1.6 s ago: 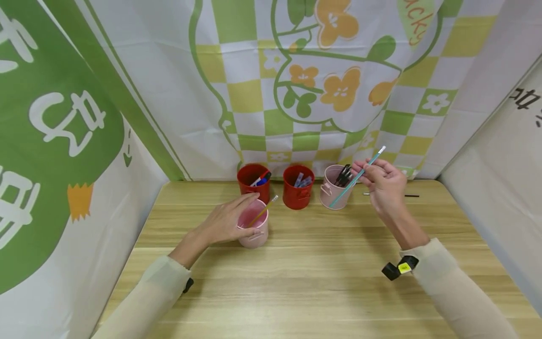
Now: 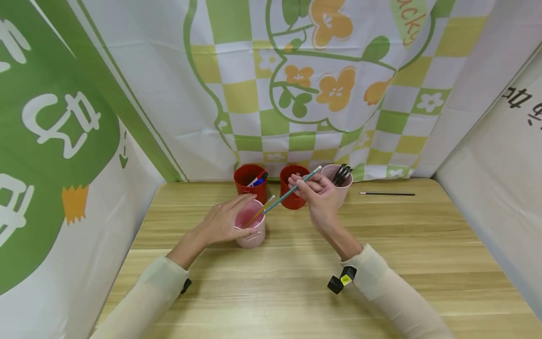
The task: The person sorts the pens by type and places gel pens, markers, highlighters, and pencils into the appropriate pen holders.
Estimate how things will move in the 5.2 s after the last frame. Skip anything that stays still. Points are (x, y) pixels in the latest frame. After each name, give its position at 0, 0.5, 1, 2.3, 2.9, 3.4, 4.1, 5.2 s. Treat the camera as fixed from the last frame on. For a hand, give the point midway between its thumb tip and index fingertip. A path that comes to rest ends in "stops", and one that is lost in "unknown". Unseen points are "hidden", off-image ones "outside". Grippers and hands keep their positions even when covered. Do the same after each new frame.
teal pencil: (292, 190) (281, 196) (272, 200) (259, 210) stops
right hand: (293, 181) (283, 185) (271, 190) (281, 189) (293, 190) (305, 193) (328, 194) (353, 190)

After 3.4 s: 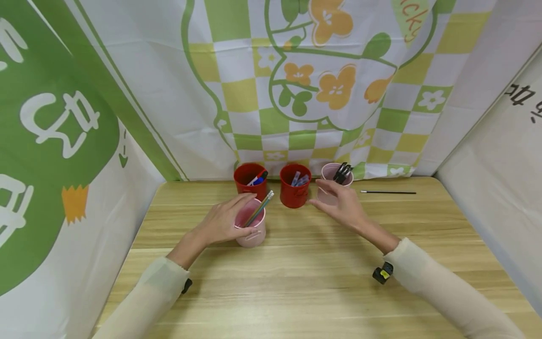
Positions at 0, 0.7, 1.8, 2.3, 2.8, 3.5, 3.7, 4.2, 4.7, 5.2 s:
right hand: (305, 192) (329, 193) (353, 189) (359, 188) (361, 189) (362, 192) stops

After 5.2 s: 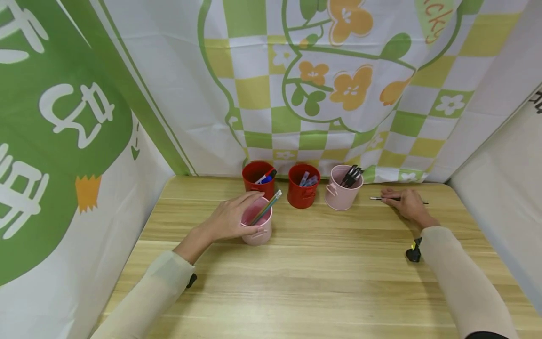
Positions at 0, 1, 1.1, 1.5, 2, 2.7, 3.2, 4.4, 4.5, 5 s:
black pencil: (399, 200) (402, 200) (403, 199) (403, 197) (405, 199) (402, 196) (403, 191) (390, 169) (387, 169) (364, 174)
right hand: (372, 197) (374, 193) (374, 193) (376, 190) (379, 185) (385, 180) (395, 172) (392, 157) (388, 157) (367, 161)

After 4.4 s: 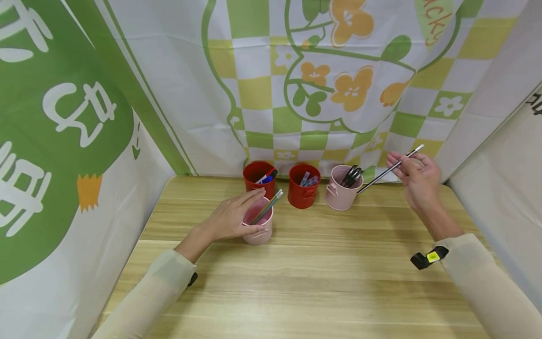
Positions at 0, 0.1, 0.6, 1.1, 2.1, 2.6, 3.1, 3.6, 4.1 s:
black pencil: (390, 169) (387, 169) (365, 174) (341, 180) (302, 190) (290, 195) (281, 199) (270, 208) (268, 209)
right hand: (392, 157) (388, 157) (367, 161) (345, 166) (309, 180) (294, 185) (283, 189) (276, 192) (285, 192)

